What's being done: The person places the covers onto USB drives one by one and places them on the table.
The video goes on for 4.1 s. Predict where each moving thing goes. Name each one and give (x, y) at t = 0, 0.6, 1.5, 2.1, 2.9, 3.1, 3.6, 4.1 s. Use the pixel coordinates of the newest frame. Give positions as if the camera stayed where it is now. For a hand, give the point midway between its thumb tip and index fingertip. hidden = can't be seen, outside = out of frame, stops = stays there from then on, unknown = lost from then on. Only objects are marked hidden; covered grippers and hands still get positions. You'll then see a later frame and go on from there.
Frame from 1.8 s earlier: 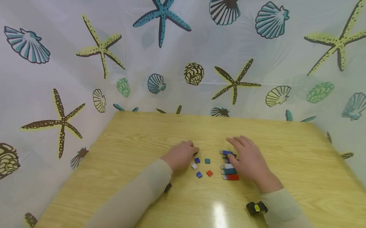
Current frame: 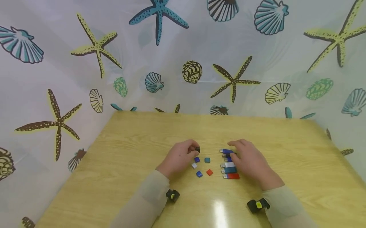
black USB cap: (198, 149) (199, 150) (200, 151) (204, 153) (206, 155) (206, 155) (207, 155) (215, 151)
black USB drive: (228, 156) (229, 155) (219, 151) (213, 154) (212, 156) (212, 156) (213, 156) (221, 153)
left hand: (200, 149) (201, 150) (202, 150) (205, 151) (207, 153) (207, 153) (207, 152) (204, 151)
right hand: (228, 147) (229, 151) (221, 149) (215, 152) (214, 153) (213, 153) (213, 155) (222, 152)

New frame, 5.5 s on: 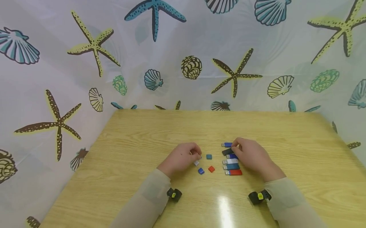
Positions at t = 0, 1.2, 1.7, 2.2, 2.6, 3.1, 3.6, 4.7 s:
blue USB cap: (201, 171) (202, 168) (202, 162) (202, 161) (202, 159) (201, 155) (202, 153) (206, 154)
blue USB drive: (229, 144) (229, 144) (227, 146) (231, 150) (233, 150) (226, 148) (217, 152) (211, 155)
left hand: (201, 154) (201, 166) (202, 161) (203, 161) (203, 159) (204, 155) (205, 153) (207, 154)
right hand: (231, 147) (229, 144) (226, 146) (227, 148) (228, 148) (226, 144) (217, 148) (212, 153)

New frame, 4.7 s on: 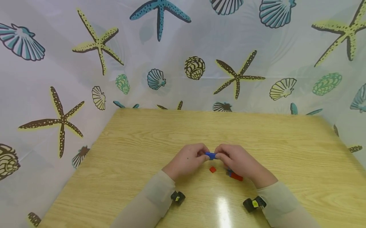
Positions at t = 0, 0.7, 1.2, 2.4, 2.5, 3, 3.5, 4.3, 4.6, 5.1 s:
blue USB cap: (208, 154) (207, 158) (208, 154) (227, 149) stops
blue USB drive: (213, 155) (213, 158) (213, 156) (231, 150) stops
left hand: (209, 154) (210, 159) (211, 156) (205, 152) (204, 151) (200, 152) (203, 153) (200, 159) (200, 159) (201, 152)
right hand: (214, 153) (213, 156) (214, 154) (232, 147) (232, 147) (233, 145) (232, 145) (230, 148) stops

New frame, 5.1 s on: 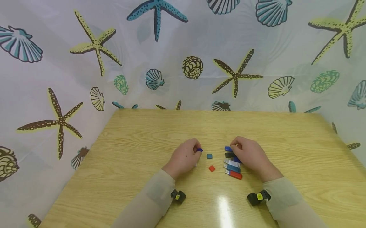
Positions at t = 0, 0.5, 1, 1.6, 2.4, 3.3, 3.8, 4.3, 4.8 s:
dark blue USB cap: (200, 150) (199, 147) (199, 147) (199, 147) (204, 148) (209, 153) (210, 155) (211, 154) (221, 150)
dark blue USB drive: (237, 160) (237, 160) (237, 160) (237, 158) (223, 150) (218, 154) (216, 155) (217, 155) (226, 150)
left hand: (201, 149) (201, 147) (202, 147) (202, 146) (206, 148) (211, 153) (211, 155) (212, 155) (210, 151)
right hand: (231, 145) (238, 151) (238, 159) (237, 158) (223, 152) (218, 154) (217, 154) (217, 155) (227, 148)

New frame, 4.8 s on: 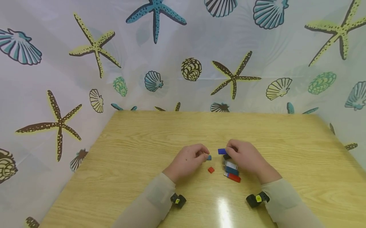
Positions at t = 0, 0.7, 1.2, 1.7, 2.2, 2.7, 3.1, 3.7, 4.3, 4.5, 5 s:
red USB cap: (211, 170) (211, 170) (211, 170) (211, 170) (212, 169) (208, 170) (205, 171) (206, 161) stops
left hand: (208, 153) (207, 152) (206, 152) (206, 152) (213, 165) (209, 171) (207, 171) (209, 160) stops
right hand: (225, 149) (229, 153) (228, 151) (229, 148) (229, 150) (228, 151) (226, 151) (226, 162) (230, 170) (229, 171) (227, 175)

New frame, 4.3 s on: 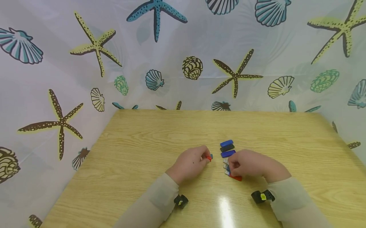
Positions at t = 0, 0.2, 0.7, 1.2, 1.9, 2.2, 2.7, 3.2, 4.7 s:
red USB cap: (209, 158) (209, 158) (209, 159) (209, 159) (209, 158) (209, 158) (209, 157) (210, 158) (223, 150)
red USB drive: (236, 177) (236, 177) (234, 180) (229, 180) (222, 161) (220, 160) (219, 159) (216, 158) (228, 151)
right hand: (231, 169) (231, 170) (228, 173) (229, 174) (221, 161) (220, 160) (220, 158) (218, 158) (231, 149)

